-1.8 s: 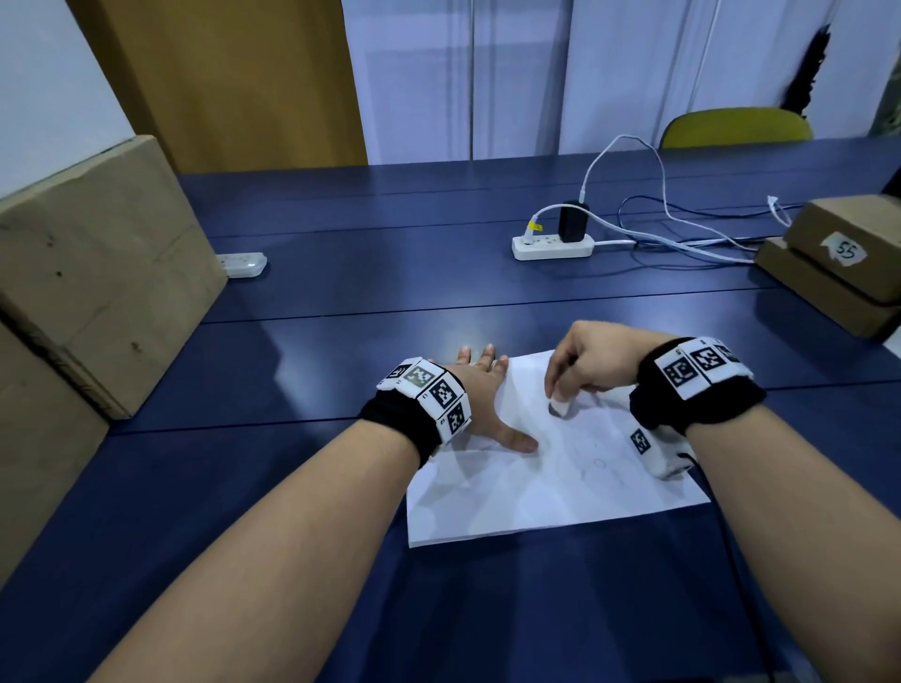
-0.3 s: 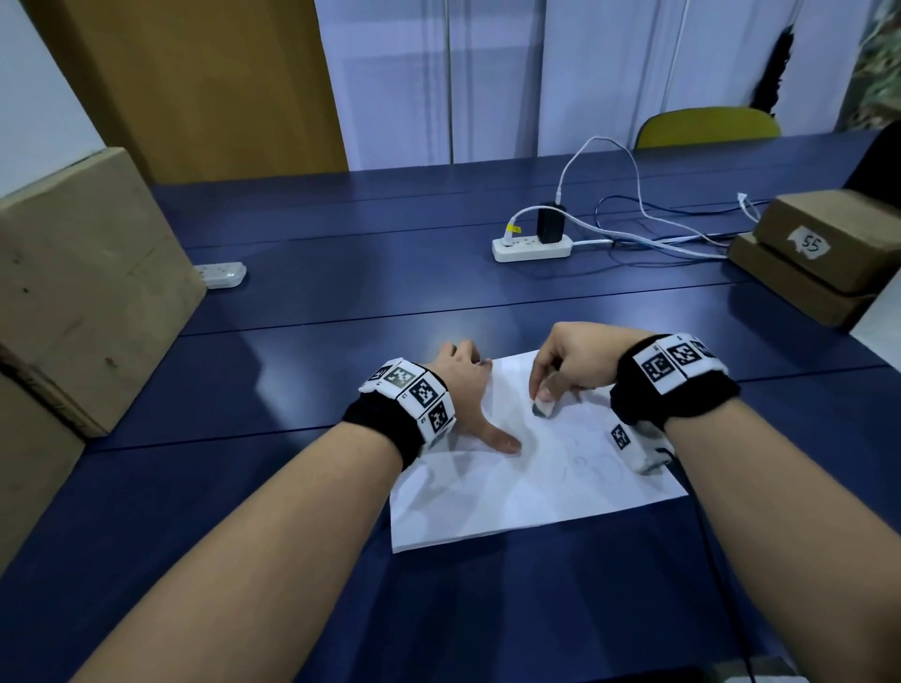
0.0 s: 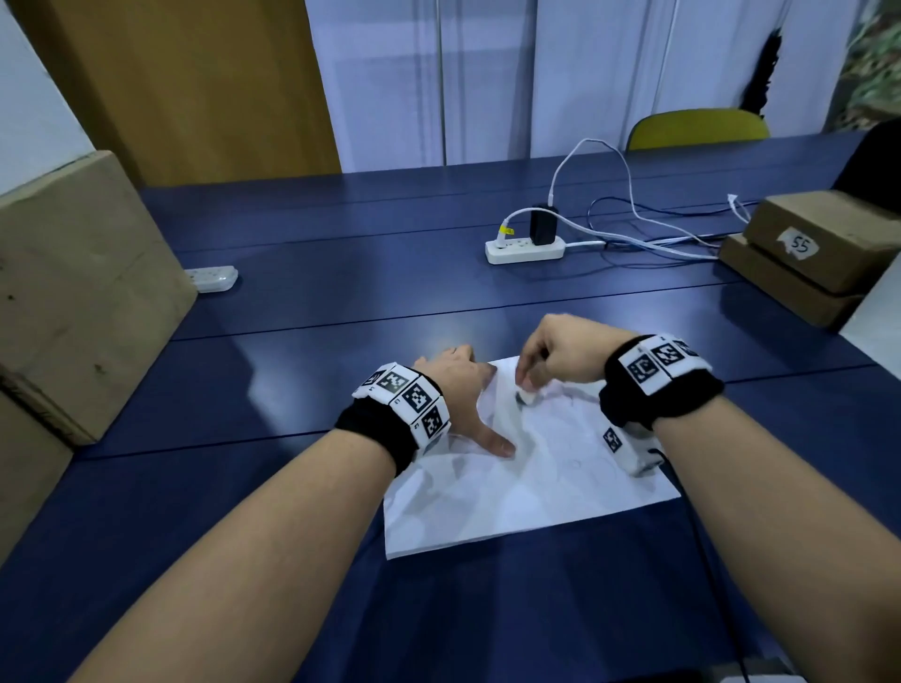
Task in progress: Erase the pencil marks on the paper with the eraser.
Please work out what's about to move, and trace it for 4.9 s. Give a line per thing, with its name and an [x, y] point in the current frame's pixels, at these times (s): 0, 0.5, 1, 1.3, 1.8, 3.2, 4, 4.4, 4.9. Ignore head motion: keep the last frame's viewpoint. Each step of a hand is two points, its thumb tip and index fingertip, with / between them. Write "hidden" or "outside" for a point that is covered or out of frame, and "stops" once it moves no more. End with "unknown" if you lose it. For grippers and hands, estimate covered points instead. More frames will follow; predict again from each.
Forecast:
small white eraser: [527, 396] [545, 401] [532, 386] [531, 396] [536, 357] [546, 405] [549, 391] [541, 379] [543, 376]
right hand: [530, 388]/[523, 387] [541, 386]/[534, 391] [533, 377]/[533, 378] [532, 385]/[532, 387] [534, 347]/[535, 347] [542, 394]/[535, 394] [548, 379]/[543, 379] [540, 367]/[535, 369] [542, 366]/[537, 367]

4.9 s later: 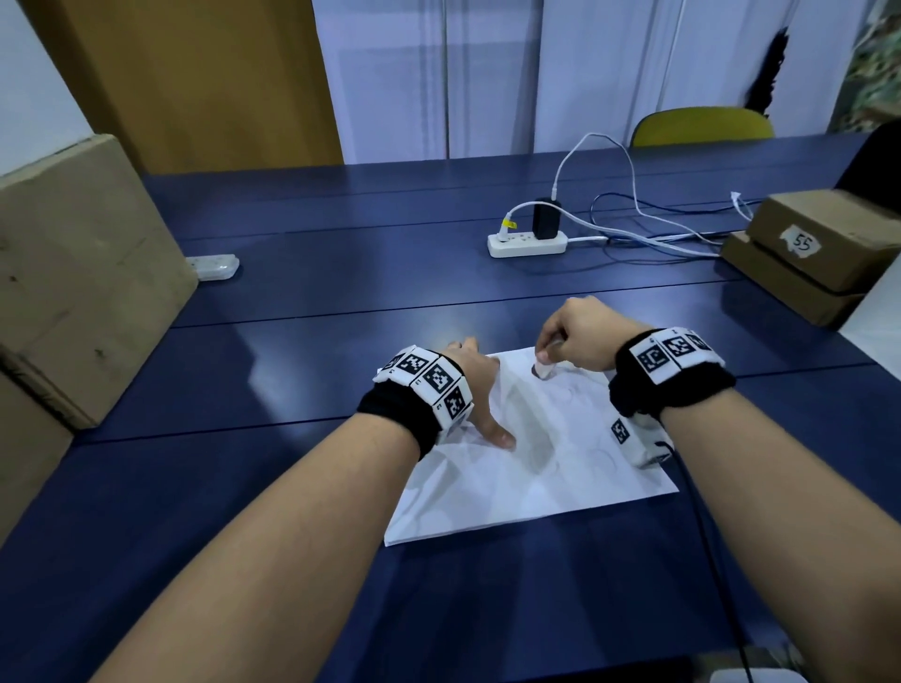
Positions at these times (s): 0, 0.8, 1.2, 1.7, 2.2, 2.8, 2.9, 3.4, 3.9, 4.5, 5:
small white eraser: [543, 369] [544, 371] [555, 383] [563, 404] [545, 352] [569, 398] [559, 381] [557, 360] [576, 401] [569, 372] [576, 390]
left hand: [512, 448]/[482, 382] [512, 447]/[484, 381] [513, 447]/[483, 382] [513, 447]/[482, 383] [513, 448]/[500, 374] [530, 431]/[499, 370] stops
right hand: [543, 358]/[538, 360] [545, 361]/[538, 363] [554, 372]/[549, 374] [557, 394]/[550, 396] [547, 340]/[541, 345] [567, 387]/[563, 391] [559, 368]/[556, 373] [560, 351]/[557, 355] [576, 385]/[567, 393] [576, 361]/[564, 366] [578, 373]/[568, 379]

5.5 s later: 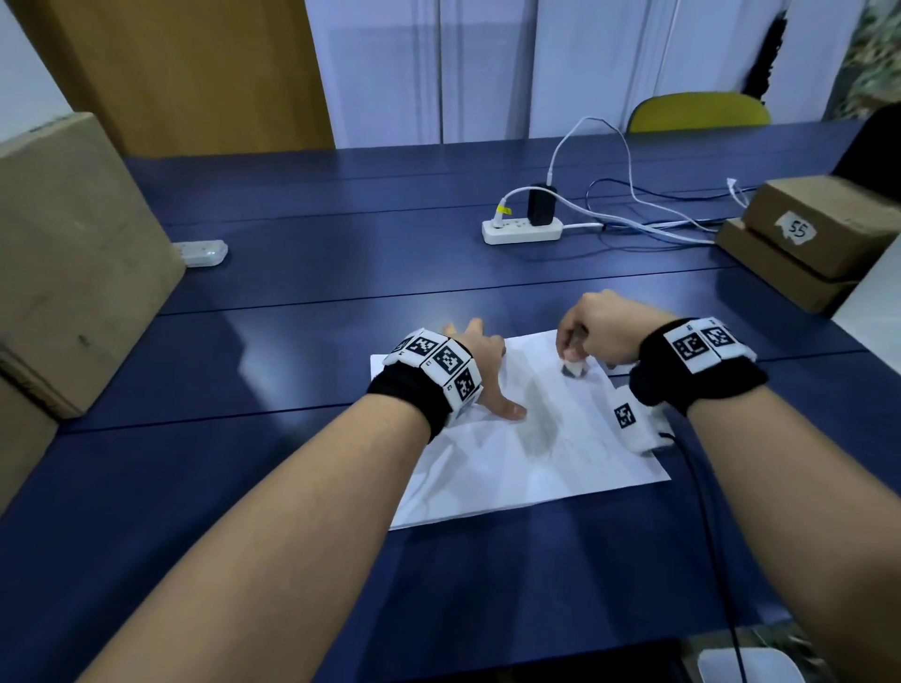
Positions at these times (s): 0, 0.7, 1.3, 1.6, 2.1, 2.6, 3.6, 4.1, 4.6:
small white eraser: [573, 368] [569, 381] [562, 352] [555, 370] [528, 343] [543, 385] [536, 456] [529, 444] [527, 428]
left hand: [523, 420]/[492, 355] [523, 419]/[491, 356] [524, 421]/[491, 358] [523, 419]/[490, 358] [525, 419]/[489, 357] [525, 418]/[489, 357] [508, 490]/[502, 368] stops
right hand: [577, 352]/[567, 358] [572, 364]/[563, 371] [569, 339]/[558, 344] [557, 355]/[550, 362] [530, 331]/[527, 336] [542, 369]/[533, 374] [532, 437]/[522, 445] [524, 424]/[525, 432] [522, 412]/[521, 417]

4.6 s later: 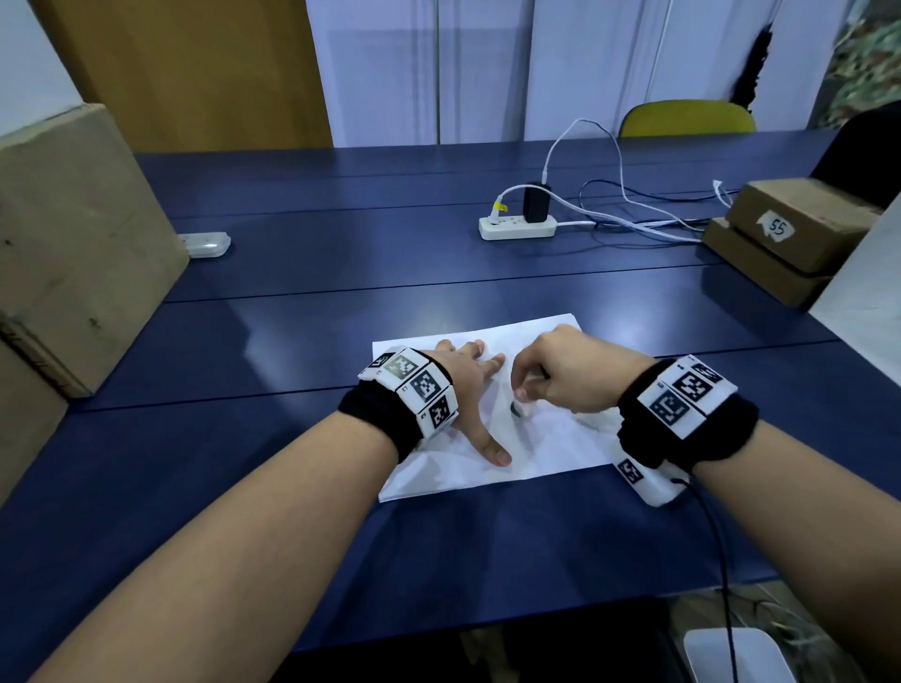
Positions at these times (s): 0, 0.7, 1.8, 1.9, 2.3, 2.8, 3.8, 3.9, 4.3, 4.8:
small white eraser: [522, 407] [533, 419] [549, 443] [544, 432] [537, 410] [546, 422] [546, 390] [561, 443] [556, 442] [551, 426]
left hand: [503, 466]/[501, 354] [503, 466]/[501, 356] [504, 469]/[498, 359] [503, 468]/[499, 358] [504, 470]/[498, 361] [520, 446]/[497, 360] [522, 447]/[496, 365] stops
right hand: [518, 392]/[517, 397] [530, 406]/[522, 411] [542, 426]/[532, 430] [536, 413]/[529, 417] [534, 395]/[527, 399] [546, 403]/[535, 411] [546, 377]/[545, 384] [553, 424]/[546, 428] [548, 425]/[542, 429] [544, 409]/[540, 413]

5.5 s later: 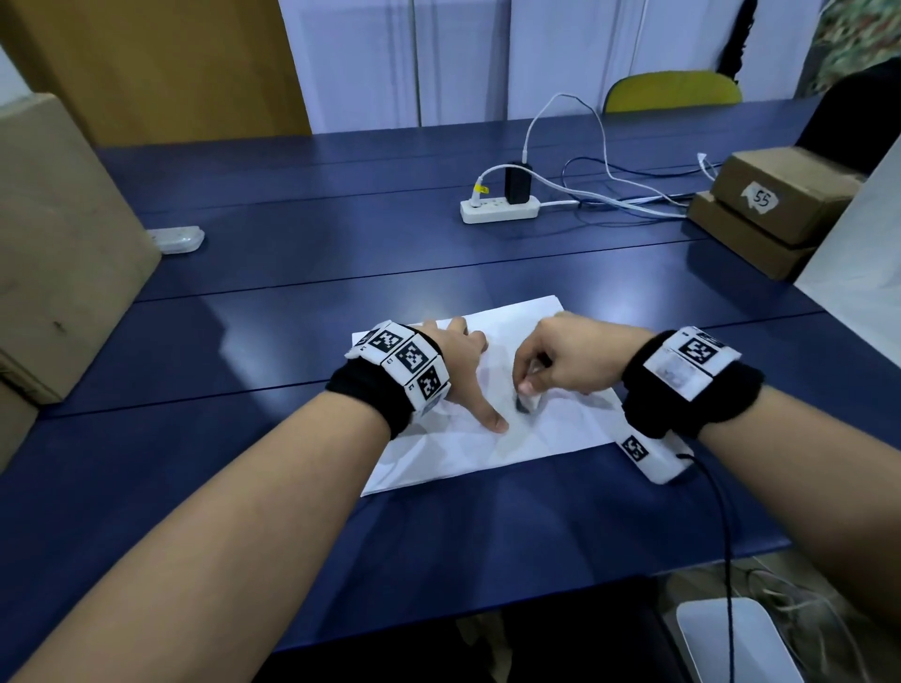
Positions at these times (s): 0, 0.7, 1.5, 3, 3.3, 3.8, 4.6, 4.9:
small white eraser: [528, 401] [551, 446] [534, 389] [538, 369] [543, 398] [546, 377] [551, 413] [543, 388]
right hand: [523, 384]/[518, 389] [541, 434]/[533, 438] [531, 375]/[525, 379] [536, 360]/[539, 364] [541, 387]/[539, 389] [544, 362]/[539, 368] [547, 396]/[541, 400] [541, 375]/[536, 378]

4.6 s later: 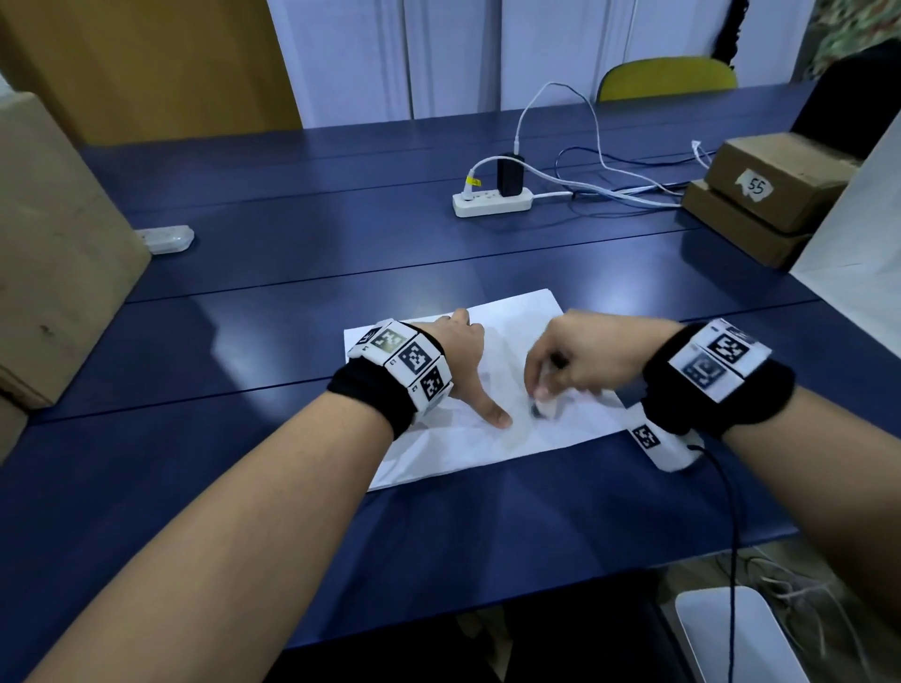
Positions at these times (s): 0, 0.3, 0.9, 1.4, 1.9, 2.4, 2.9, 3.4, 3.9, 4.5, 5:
small white eraser: [545, 407] [536, 382] [544, 391] [560, 402] [562, 413] [540, 369] [546, 391] [556, 415] [542, 365] [573, 420] [549, 369]
left hand: [510, 427]/[465, 359] [509, 425]/[464, 360] [514, 428]/[464, 356] [516, 428]/[465, 355] [513, 431]/[481, 350] [524, 425]/[487, 348] stops
right hand: [540, 391]/[534, 394] [534, 370]/[529, 373] [543, 377]/[543, 381] [556, 389]/[555, 392] [554, 397]/[548, 400] [538, 355]/[535, 356] [546, 380]/[538, 384] [550, 403]/[544, 404] [540, 351]/[540, 353] [564, 411]/[558, 413] [546, 358]/[546, 360]

